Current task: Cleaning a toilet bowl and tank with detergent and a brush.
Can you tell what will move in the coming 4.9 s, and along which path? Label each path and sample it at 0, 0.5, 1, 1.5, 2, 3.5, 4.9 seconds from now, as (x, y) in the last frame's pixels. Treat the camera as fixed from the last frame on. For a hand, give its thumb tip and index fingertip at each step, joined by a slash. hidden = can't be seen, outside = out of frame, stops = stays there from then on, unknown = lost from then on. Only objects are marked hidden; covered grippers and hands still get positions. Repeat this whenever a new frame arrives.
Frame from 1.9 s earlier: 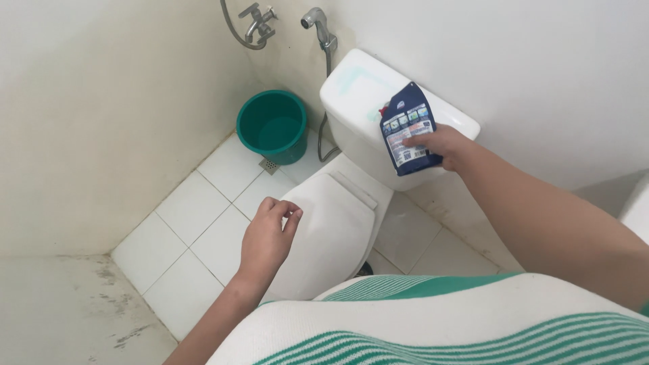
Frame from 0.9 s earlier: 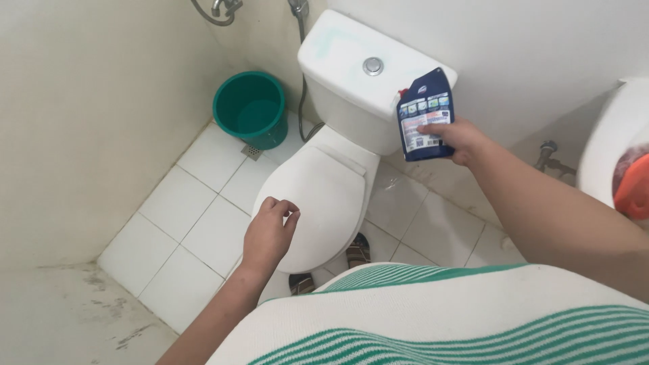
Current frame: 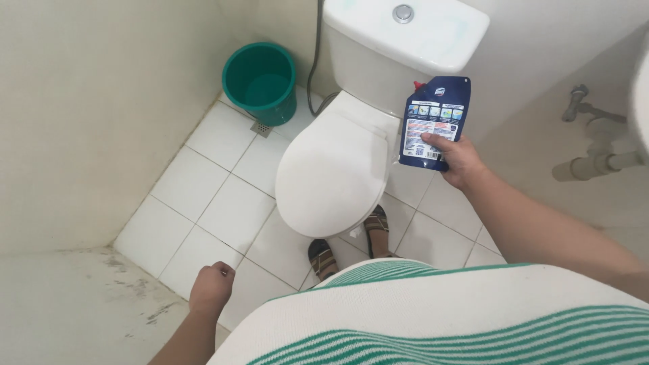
blue detergent pouch with red spout: (433, 123) (382, 120) (377, 84) (377, 46) (416, 61) (422, 14) (423, 176)
left hand: (230, 271)/(229, 272) (224, 264)/(224, 265) (221, 260)/(221, 262) (223, 258)/(222, 259) (234, 251)/(234, 251) (243, 266)/(242, 266) (284, 278)/(280, 280)
right hand: (423, 136)/(427, 126) (376, 136)/(382, 126) (372, 100)/(374, 89) (371, 66)/(374, 51) (409, 80)/(413, 67) (416, 23)/(418, 6) (416, 193)/(416, 178)

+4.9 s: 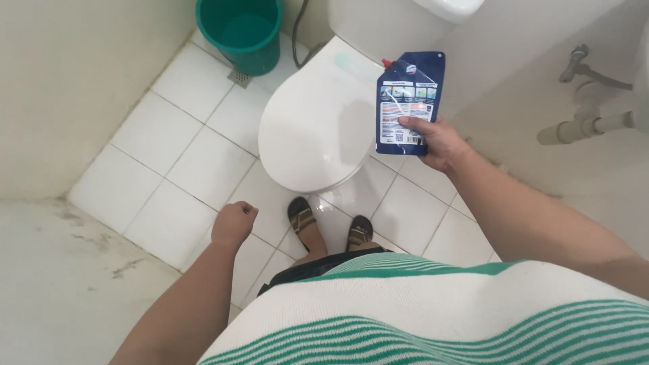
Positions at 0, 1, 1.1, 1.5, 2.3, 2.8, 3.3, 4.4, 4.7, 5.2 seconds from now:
blue detergent pouch with red spout: (410, 103) (429, 51) (425, 51) (423, 50) (420, 55) (495, 14) (543, 33) outside outside (442, 15)
white toilet lid: (317, 126) (317, 126) (317, 126) (317, 126) (323, 109) (359, 47) outside (374, 10) stops
left hand: (255, 210)/(252, 213) (287, 224)/(284, 228) (290, 219)/(288, 222) (276, 177)/(272, 180) (276, 172)/(278, 177) (340, 42)/(331, 56) outside (225, 186)/(211, 205) (202, 200)/(190, 220) (211, 192)/(198, 212)
right hand: (401, 119)/(401, 107) (425, 61)/(422, 52) (421, 58)/(415, 50) (421, 50)/(410, 46) (415, 68)/(409, 64) (486, 29)/(477, 25) (534, 49)/(525, 44) outside outside (423, 24)/(441, 21)

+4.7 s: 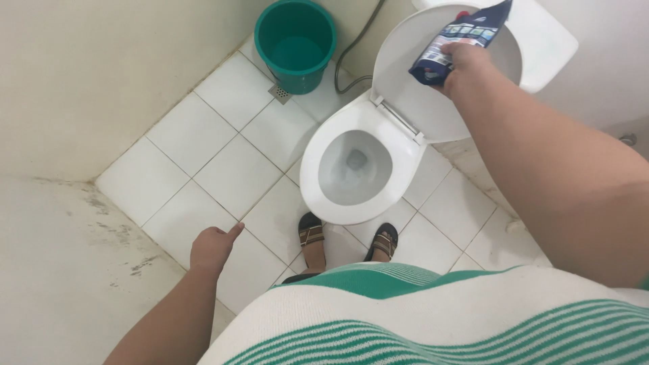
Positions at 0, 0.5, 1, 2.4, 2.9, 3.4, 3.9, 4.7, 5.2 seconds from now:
blue detergent pouch with red spout: (458, 43) (507, 95) (468, 48) (464, 136) (487, 69) (465, 128) (472, 115) (558, 110) (605, 144)
white toilet seat ring: (356, 166) (356, 166) (356, 166) (356, 166) (356, 166) (356, 166) (341, 160) (379, 149) (406, 124)
left hand: (243, 226)/(227, 242) (252, 220)/(235, 235) (253, 219)/(235, 232) (255, 227)/(241, 248) (262, 230)/(251, 239) (294, 222)/(288, 226) (302, 217)/(298, 226) (358, 188)/(348, 194) unknown
right hand: (445, 47)/(456, 48) (487, 101)/(504, 99) (455, 54)/(470, 40) (455, 137)/(457, 134) (468, 83)/(475, 73) (456, 138)/(458, 128) (466, 122)/(468, 112) (541, 124)/(537, 112) (589, 159)/(582, 143)

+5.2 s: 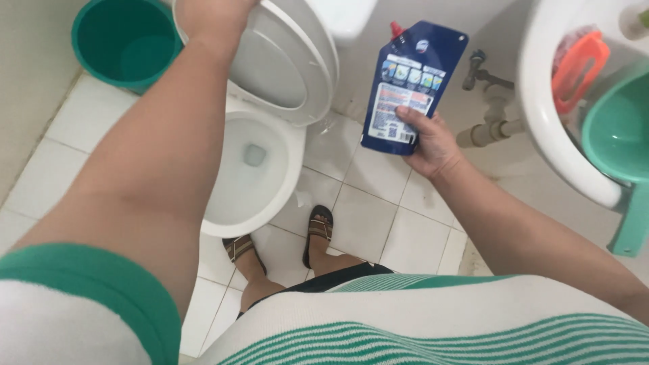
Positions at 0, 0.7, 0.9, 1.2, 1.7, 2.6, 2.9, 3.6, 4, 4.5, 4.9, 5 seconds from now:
blue detergent pouch with red spout: (411, 88) (367, 91) (341, 50) (287, 12) (260, 0) (299, 8) (349, 52) (361, 101) (355, 118) (326, 120) (310, 94) (300, 85)
white toilet seat ring: (268, 107) (299, 57) stops
right hand: (398, 109)/(396, 91) (358, 107)/(361, 94) (330, 69)/(335, 53) (278, 31)/(288, 11) (252, 21)/(268, 3) (286, 24)/(297, 3) (337, 67)/(346, 49) (348, 114)/(363, 102) (344, 131)/(358, 122) (316, 135)/(329, 120) (302, 111)/(312, 96) (292, 101)/(299, 82)

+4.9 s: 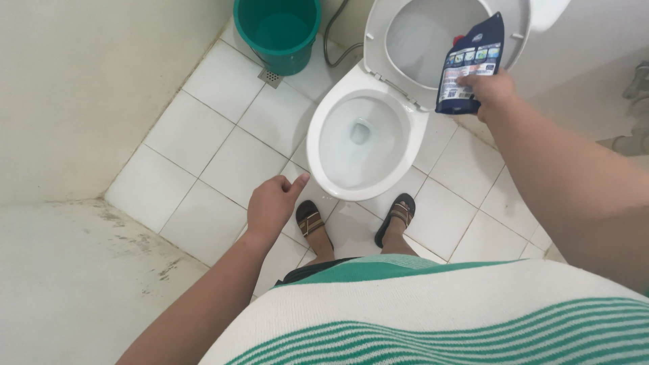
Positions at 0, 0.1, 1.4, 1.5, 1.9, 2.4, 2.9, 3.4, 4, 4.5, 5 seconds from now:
blue detergent pouch with red spout: (471, 67) (465, 57) (355, 89) (355, 98) (361, 135) (396, 183) (452, 202) (510, 167) (550, 84) (483, 156) (411, 117)
left hand: (308, 176)/(290, 202) (309, 169)/(291, 195) (265, 183)/(255, 212) (265, 187)/(255, 216) (280, 207)/(271, 234) (318, 250)/(310, 276) (357, 270)/(344, 295) (382, 273)/(367, 298) (381, 265)/(367, 291) (371, 261)/(358, 285) (324, 261)/(313, 287)
right hand: (460, 81)/(468, 70) (453, 70)/(461, 54) (354, 108)/(356, 91) (353, 117)/(355, 99) (361, 153)/(360, 136) (399, 200)/(397, 183) (454, 219)/(451, 202) (507, 184)/(507, 168) (542, 104)/(544, 82) (485, 172)/(483, 154) (412, 135)/(411, 117)

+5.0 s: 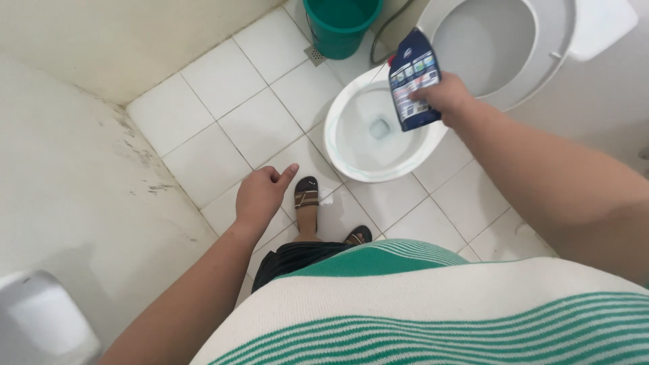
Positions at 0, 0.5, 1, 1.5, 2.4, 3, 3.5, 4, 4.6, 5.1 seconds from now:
blue detergent pouch with red spout: (416, 81) (483, 58) (458, 145) (436, 113) (615, 106) outside outside outside outside outside
left hand: (298, 166)/(280, 192) (291, 148)/(273, 173) (292, 135)/(274, 156) (308, 88)/(307, 81) outside/(640, 13) outside outside outside outside outside
right hand: (412, 97)/(416, 82) (473, 70)/(483, 58) (450, 156)/(458, 144) (419, 128)/(423, 112) (607, 131)/(593, 106) outside/(646, 127) outside outside outside outside

